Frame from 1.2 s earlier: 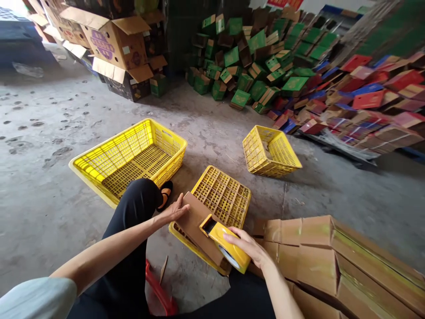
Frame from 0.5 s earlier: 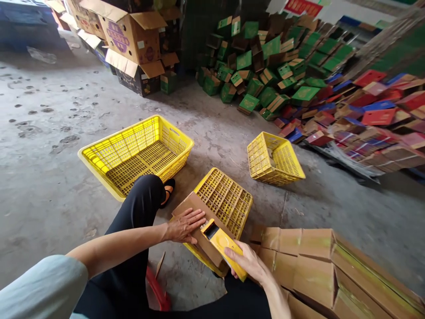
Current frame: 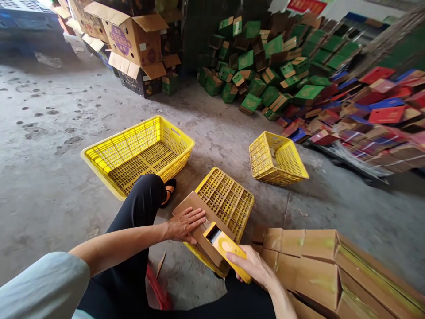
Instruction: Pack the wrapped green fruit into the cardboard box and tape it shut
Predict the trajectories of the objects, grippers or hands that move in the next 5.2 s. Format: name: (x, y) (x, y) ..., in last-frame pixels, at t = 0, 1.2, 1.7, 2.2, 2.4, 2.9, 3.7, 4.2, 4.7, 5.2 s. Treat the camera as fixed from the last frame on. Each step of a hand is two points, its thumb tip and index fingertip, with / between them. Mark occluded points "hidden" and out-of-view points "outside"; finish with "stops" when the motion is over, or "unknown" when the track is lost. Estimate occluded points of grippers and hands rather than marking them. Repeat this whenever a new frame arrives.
yellow tape dispenser: (228, 250) (231, 253) (233, 252) (232, 253) (231, 253) (235, 261) (237, 264) (236, 263) (241, 270) (239, 270)
left hand: (196, 244)/(206, 219) (200, 254)/(212, 225) (204, 259)/(215, 227) (204, 258)/(214, 227) (204, 258)/(214, 227) (203, 257)/(214, 227) (206, 265)/(219, 234) (211, 267)/(222, 237) (210, 267)/(221, 237) (213, 272)/(225, 241)
right hand: (227, 254)/(232, 259) (231, 256)/(234, 262) (231, 251)/(236, 257) (224, 244)/(234, 253) (220, 241)/(229, 257) (230, 250)/(235, 265) (233, 258)/(238, 267) (231, 256)/(236, 268) (236, 261)/(240, 273) (235, 265)/(240, 275)

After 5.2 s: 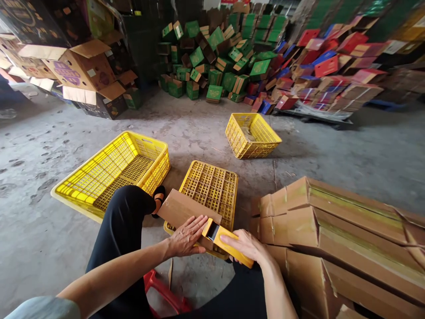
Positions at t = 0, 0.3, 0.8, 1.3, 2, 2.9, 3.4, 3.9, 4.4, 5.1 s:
yellow tape dispenser: (227, 242) (228, 241) (233, 245) (237, 248) (243, 250) (249, 257) (250, 258) (250, 258) (249, 257) (250, 254)
left hand: (207, 254)/(210, 221) (206, 257)/(210, 220) (209, 264)/(212, 223) (209, 263)/(213, 225) (212, 266)/(217, 226) (216, 272)/(223, 232) (213, 274)/(221, 236) (213, 270)/(221, 234) (212, 257)/(223, 222) (208, 252)/(226, 219)
right hand: (222, 238)/(230, 246) (224, 238)/(231, 246) (225, 239)/(235, 248) (230, 239)/(237, 251) (235, 242)/(243, 252) (243, 249)/(250, 258) (243, 253)/(252, 262) (244, 251)/(250, 261) (242, 250)/(248, 259) (247, 249)/(250, 256)

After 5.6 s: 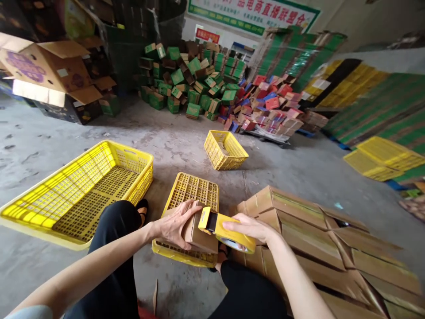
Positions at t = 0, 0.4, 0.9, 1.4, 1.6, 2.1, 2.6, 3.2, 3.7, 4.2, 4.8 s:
small brown cardboard box: (195, 228) (169, 224) (168, 225) (169, 226) (169, 226) (166, 226) (171, 226) (172, 223) (167, 223) (175, 224) (167, 224)
yellow tape dispenser: (226, 229) (191, 213) (189, 215) (192, 217) (191, 218) (191, 222) (194, 225) (196, 221) (192, 219) (198, 222) (202, 220)
left hand: (189, 254)/(201, 206) (164, 250)/(174, 198) (169, 234)/(170, 196) (169, 236)/(170, 200) (168, 237)/(170, 200) (155, 251)/(168, 224) (159, 253)/(174, 228) (160, 251)/(174, 226) (155, 253)/(172, 222) (159, 249)/(174, 225) (151, 253)/(170, 224)
right hand: (223, 225)/(228, 236) (182, 204)/(192, 216) (180, 209)/(191, 220) (182, 215)/(196, 222) (180, 215)/(195, 223) (180, 217)/(196, 226) (183, 222)/(198, 229) (186, 220)/(201, 226) (181, 218)/(197, 225) (189, 221)/(203, 228) (193, 219)/(207, 224)

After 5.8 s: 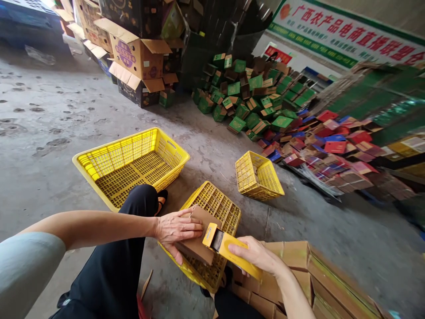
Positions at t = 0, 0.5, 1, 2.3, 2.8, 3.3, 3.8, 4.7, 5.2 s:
yellow tape dispenser: (233, 250) (234, 249) (238, 257) (238, 264) (236, 263) (239, 266) (250, 279) (250, 286) (250, 289)
left hand: (182, 268)/(204, 235) (185, 255)/(204, 233) (190, 252)/(205, 236) (186, 258)/(208, 235) (188, 269)/(212, 234) (191, 265)/(213, 237) (188, 264)/(212, 236) (194, 272)/(218, 241) (198, 278)/(222, 246)
right hand: (226, 245)/(234, 256) (229, 246)/(234, 257) (233, 249)/(237, 264) (236, 256)/(236, 271) (234, 255)/(233, 267) (236, 259)/(234, 271) (249, 272)/(246, 280) unknown

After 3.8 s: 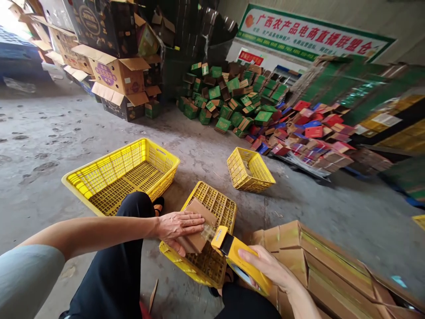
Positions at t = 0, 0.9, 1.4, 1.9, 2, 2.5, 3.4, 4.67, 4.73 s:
small brown cardboard box: (195, 226) (197, 227) (197, 228) (198, 226) (196, 227) (200, 229) (193, 228) (205, 233) (202, 232)
yellow tape dispenser: (241, 257) (242, 263) (243, 267) (247, 273) (246, 273) (246, 277) (243, 281) (243, 264) (238, 257)
left hand: (185, 256)/(204, 227) (192, 262)/(210, 230) (196, 267)/(215, 234) (194, 265)/(214, 232) (194, 265)/(214, 235) (197, 274)/(222, 242) (189, 262)/(212, 238) (190, 251)/(207, 227) (185, 248)/(202, 222)

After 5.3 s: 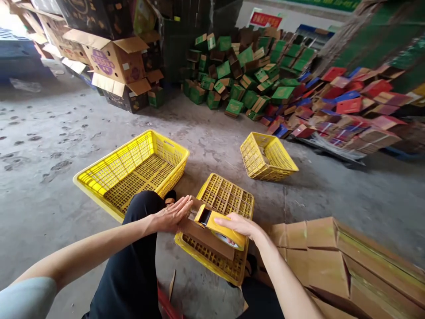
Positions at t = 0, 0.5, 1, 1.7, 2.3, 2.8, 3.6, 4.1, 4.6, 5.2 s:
small brown cardboard box: (204, 230) (213, 235) (212, 239) (211, 237) (211, 237) (212, 237) (213, 237) (213, 235) stops
yellow tape dispenser: (221, 227) (229, 241) (224, 237) (224, 236) (224, 238) (226, 239) (228, 241) (232, 240) (234, 240) (238, 239)
left hand: (181, 232)/(192, 203) (194, 238)/(193, 208) (186, 262)/(194, 228) (188, 262)/(193, 226) (192, 270)/(197, 230) (198, 268)/(201, 230) (202, 270)/(203, 231) (200, 265)/(203, 229) (204, 258)/(206, 225) (206, 257)/(207, 225)
right hand: (214, 219)/(221, 231) (221, 230)/(228, 244) (215, 231)/(225, 241) (216, 230)/(225, 240) (218, 234)/(227, 241) (219, 234)/(229, 240) (222, 236)/(233, 243) (225, 236)/(237, 243) (227, 234)/(236, 245) (231, 234)/(241, 243)

